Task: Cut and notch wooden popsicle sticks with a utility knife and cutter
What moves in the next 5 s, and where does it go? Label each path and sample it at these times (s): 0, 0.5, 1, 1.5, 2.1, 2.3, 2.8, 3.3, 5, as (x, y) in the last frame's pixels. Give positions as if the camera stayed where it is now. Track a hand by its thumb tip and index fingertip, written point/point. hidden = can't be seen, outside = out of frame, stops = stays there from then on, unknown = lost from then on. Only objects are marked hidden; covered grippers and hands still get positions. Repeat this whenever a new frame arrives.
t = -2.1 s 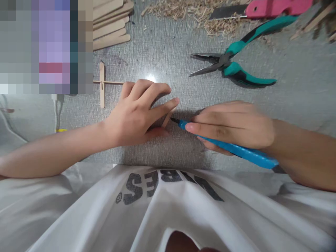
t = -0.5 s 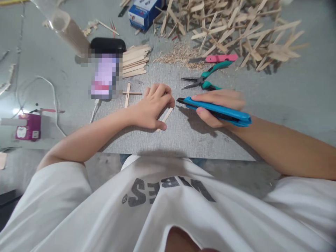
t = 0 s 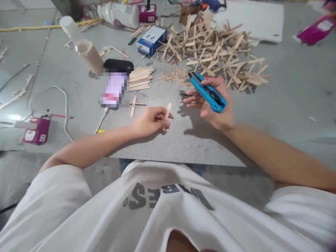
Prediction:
blue utility knife: (207, 92) (196, 103) (188, 112) (188, 114) (187, 113) (187, 114) (183, 113) (183, 111) (185, 115)
wooden popsicle stick: (167, 114) (175, 100) (170, 103) (171, 103) (169, 104) (169, 105) (167, 103) (166, 101) (169, 106)
left hand: (169, 124)/(170, 119) (182, 100)/(172, 113) (174, 99)/(166, 116) (175, 99)/(166, 116) (173, 101)/(166, 116) (173, 102)/(166, 117) (172, 100)/(165, 117) (171, 98)/(163, 115) (174, 105)/(165, 121)

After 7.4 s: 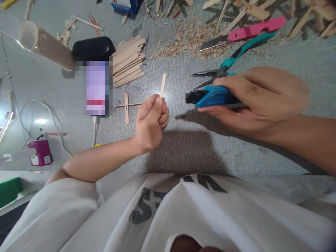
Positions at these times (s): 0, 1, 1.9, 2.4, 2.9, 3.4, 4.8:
blue utility knife: (215, 97) (202, 103) (209, 98) (200, 105) (200, 108) (200, 105) (202, 107)
wooden popsicle stick: (162, 92) (169, 97) (169, 99) (169, 99) (171, 104) stops
left hand: (173, 89)/(160, 115) (180, 94)/(166, 117) (174, 95)/(165, 118) (175, 98)/(167, 120) (175, 105)/(171, 125) (172, 101)/(169, 123) (177, 103)/(171, 124)
right hand: (191, 115)/(198, 89) (185, 116)/(192, 100) (193, 115)/(199, 96) (188, 119)/(189, 103) (186, 121)/(189, 105) (186, 118)/(191, 98) (195, 120)/(194, 108)

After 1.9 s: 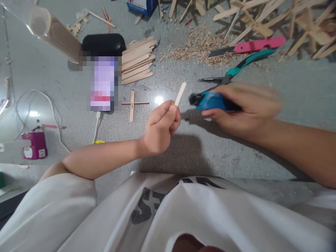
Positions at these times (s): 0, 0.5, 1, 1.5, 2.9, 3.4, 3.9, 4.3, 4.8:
blue utility knife: (215, 102) (205, 108) (205, 111) (205, 108) (208, 110) (207, 108) (208, 110) (208, 110) (211, 115)
wooden popsicle stick: (178, 100) (177, 100) (180, 104) (179, 103) (182, 104) (180, 102) (182, 104) (182, 104) (187, 110)
left hand: (184, 96)/(171, 118) (185, 98)/(173, 120) (185, 106)/(176, 125) (181, 102)/(174, 123) (188, 103)/(176, 124) (188, 102)/(175, 122) (186, 104)/(176, 124) (187, 104)/(177, 125) (186, 116)/(181, 131)
right hand: (199, 117)/(205, 100) (193, 121)/(194, 106) (190, 123)/(194, 108) (190, 120)/(197, 101) (200, 122)/(198, 111) (198, 122)/(192, 107) (197, 124)/(193, 108) (198, 123)/(194, 109) (208, 125)/(191, 119)

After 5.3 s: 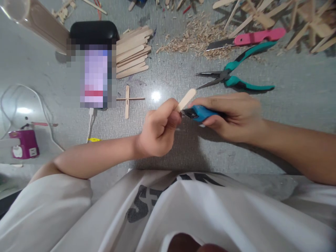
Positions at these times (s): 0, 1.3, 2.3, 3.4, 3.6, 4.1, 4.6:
blue utility knife: (205, 114) (205, 105) (205, 101) (206, 103) stops
wooden popsicle stick: (182, 105) (177, 96) stops
left hand: (180, 112)/(176, 127) (179, 97)/(172, 117) (179, 102)/(173, 115) (176, 97)/(174, 104) (177, 95)/(173, 103) (178, 93)/(174, 104) (180, 94)/(172, 106)
right hand: (199, 126)/(186, 116) (198, 115)/(190, 112) (203, 100)/(204, 121) (202, 108)/(193, 107) (203, 108)/(196, 107) (203, 111)/(195, 106) (203, 112)/(193, 108)

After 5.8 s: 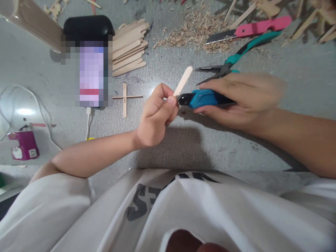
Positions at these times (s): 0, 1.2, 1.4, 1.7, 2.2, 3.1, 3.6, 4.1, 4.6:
blue utility knife: (207, 99) (211, 105) (206, 102) (207, 99) (208, 99) (207, 101) (207, 103) (207, 105) (204, 106)
wooden popsicle stick: (178, 90) (183, 99) (180, 94) (178, 91) (179, 91) (178, 92) (179, 93) (180, 97) (178, 100)
left hand: (180, 90)/(171, 102) (185, 99)/(175, 109) (183, 94)/(174, 105) (179, 90)/(174, 102) (180, 91)/(174, 102) (179, 88)/(170, 105) (179, 90)/(171, 103) (184, 93)/(171, 105) (187, 99)/(169, 112)
right hand: (192, 114)/(196, 92) (207, 113)/(193, 111) (203, 109)/(193, 109) (199, 110)/(195, 103) (201, 110)/(196, 103) (197, 113)/(196, 105) (200, 112)/(197, 105) (201, 116)/(196, 109) (197, 119)/(190, 109)

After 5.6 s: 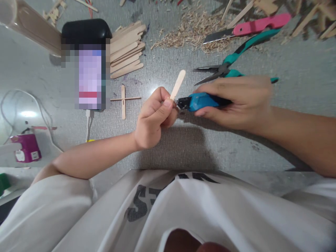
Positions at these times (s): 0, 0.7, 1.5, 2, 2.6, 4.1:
blue utility knife: (204, 102) (214, 90) (208, 99) (203, 104) (206, 100) (204, 102)
right hand: (190, 116)/(190, 101) (190, 107)/(195, 86) unknown

